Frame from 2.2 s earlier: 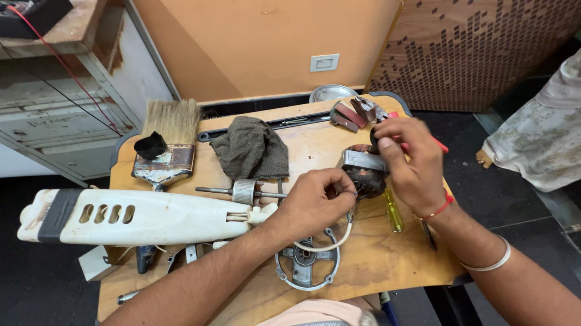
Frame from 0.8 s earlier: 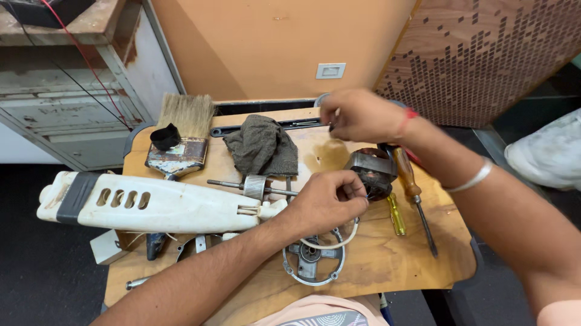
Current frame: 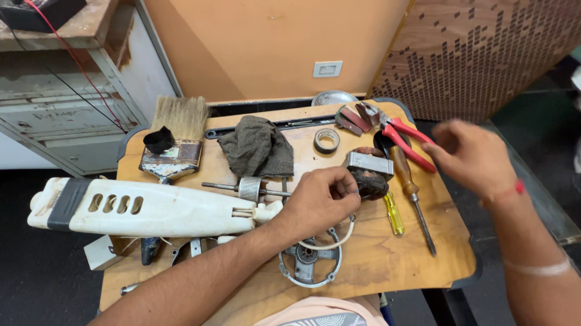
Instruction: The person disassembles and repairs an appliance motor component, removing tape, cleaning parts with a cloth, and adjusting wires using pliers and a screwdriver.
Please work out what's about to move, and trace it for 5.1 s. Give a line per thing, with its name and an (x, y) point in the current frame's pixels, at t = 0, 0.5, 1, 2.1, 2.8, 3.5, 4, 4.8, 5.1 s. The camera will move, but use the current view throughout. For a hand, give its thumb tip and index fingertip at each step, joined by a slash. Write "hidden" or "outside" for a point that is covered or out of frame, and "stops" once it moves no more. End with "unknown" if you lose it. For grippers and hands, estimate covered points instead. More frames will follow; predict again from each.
red-handled pliers: (398, 133) (408, 120) (495, 131) (421, 176) (411, 184) (414, 178) (410, 177) (447, 146) (432, 161)
small black tape scrap: hidden hidden hidden hidden hidden hidden hidden (408, 130) (385, 130)
left hand: (355, 202)/(352, 198) (350, 198)/(350, 190) (357, 196)/(359, 189) (363, 199)/(366, 191) (361, 196)/(362, 191) (375, 200)/(373, 163) (372, 194)/(374, 173) (372, 196)/(372, 168) (366, 188)/(368, 158)
right hand: (425, 153)/(438, 135) (415, 140)/(422, 125) (464, 163)/(458, 141) (445, 169)/(431, 145) (430, 189)/(421, 174) (417, 185)/(421, 175) (417, 184)/(421, 166) (443, 166)/(453, 155) (434, 174)/(437, 164)

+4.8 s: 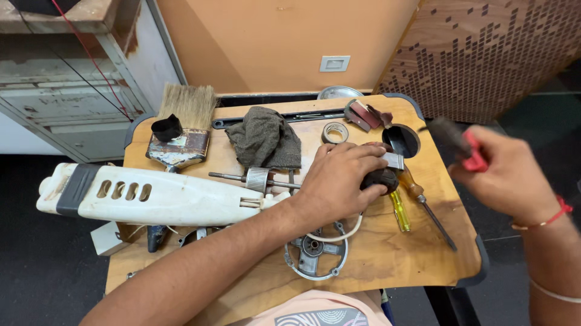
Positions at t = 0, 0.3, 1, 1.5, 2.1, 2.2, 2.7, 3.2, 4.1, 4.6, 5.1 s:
red-handled pliers: (461, 148) (445, 162) (442, 157) (471, 155) (477, 165) (479, 166) (478, 171) (477, 170) (476, 170) (483, 184) (414, 194)
small black tape scrap: (423, 129) (400, 128) (350, 127) (317, 126) stops
left hand: (382, 194)/(384, 166) (377, 186)/(380, 156) (370, 140)/(366, 140) (353, 165)/(341, 162) (373, 201)/(369, 189) (373, 202)/(366, 194) (338, 199)/(328, 192) (350, 188)/(340, 187) (358, 188)/(345, 189) (336, 204)/(344, 195) (353, 201)/(361, 193)
right hand: (455, 168)/(467, 157) (445, 176)/(450, 166) (443, 182)/(429, 161) (456, 177)/(452, 161) (442, 180)/(444, 159) (441, 180)/(444, 160) (437, 178)/(441, 165) (437, 178)/(442, 165) (437, 176)/(439, 166) (436, 179)/(449, 174) (376, 208)/(385, 190)

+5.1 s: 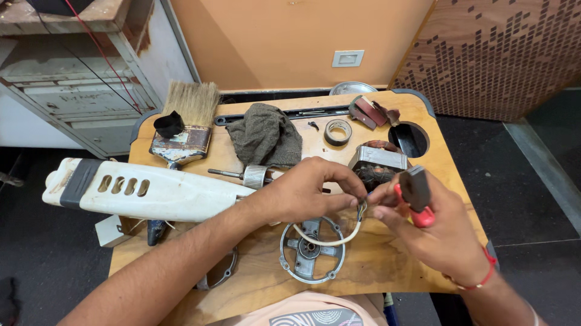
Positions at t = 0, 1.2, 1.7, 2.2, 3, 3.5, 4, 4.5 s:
red-handled pliers: (418, 199) (439, 187) (435, 192) (435, 189) (467, 188) (516, 198) (404, 261) (408, 243)
left hand: (352, 204)/(361, 196) (376, 202)/(369, 197) (369, 183)/(366, 177) (376, 186)/(371, 181) (365, 138)/(356, 142) (331, 132)/(337, 113) (317, 147)/(315, 145) (356, 248)/(362, 246)
right hand: (377, 213)/(386, 195) (392, 204)/(407, 181) (387, 206)/(401, 191) (391, 210)/(402, 195) (426, 202)/(434, 188) (467, 197)/(482, 200) (392, 259)/(405, 241) (410, 239)/(410, 223)

